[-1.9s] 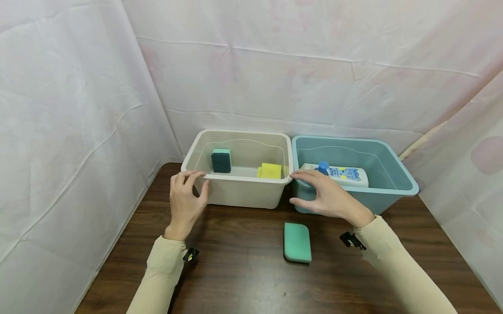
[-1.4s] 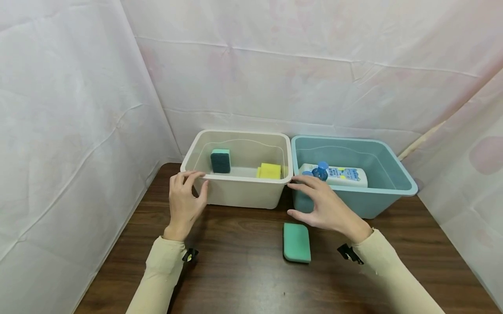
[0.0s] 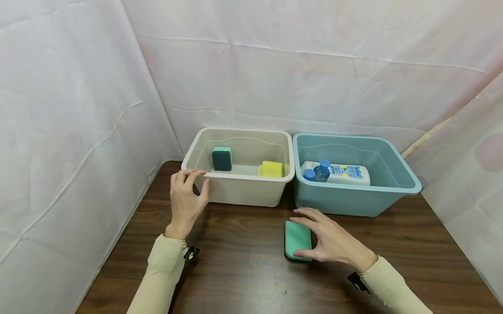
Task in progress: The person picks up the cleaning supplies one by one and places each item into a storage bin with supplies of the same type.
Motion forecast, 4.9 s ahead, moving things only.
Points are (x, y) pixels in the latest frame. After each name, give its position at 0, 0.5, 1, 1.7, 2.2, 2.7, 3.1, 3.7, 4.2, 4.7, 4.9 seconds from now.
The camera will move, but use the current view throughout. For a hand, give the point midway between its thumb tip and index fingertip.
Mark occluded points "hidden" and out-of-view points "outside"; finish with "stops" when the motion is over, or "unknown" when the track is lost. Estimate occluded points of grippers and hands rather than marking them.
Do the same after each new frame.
green sponge: (298, 241) (298, 241) (299, 240) (299, 240) (298, 240) (298, 240) (300, 241) (301, 238) (302, 231) stops

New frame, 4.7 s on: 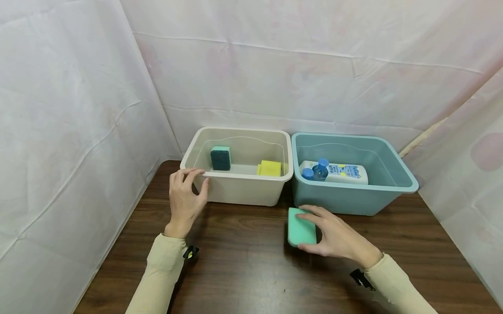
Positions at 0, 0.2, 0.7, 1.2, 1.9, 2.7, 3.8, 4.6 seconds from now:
green sponge: (302, 228) (303, 227) (306, 223) (308, 221) (310, 217) (311, 215) (310, 208) hidden
right hand: (296, 232) (297, 231) (301, 228) (303, 226) (305, 222) (306, 220) (306, 213) unknown

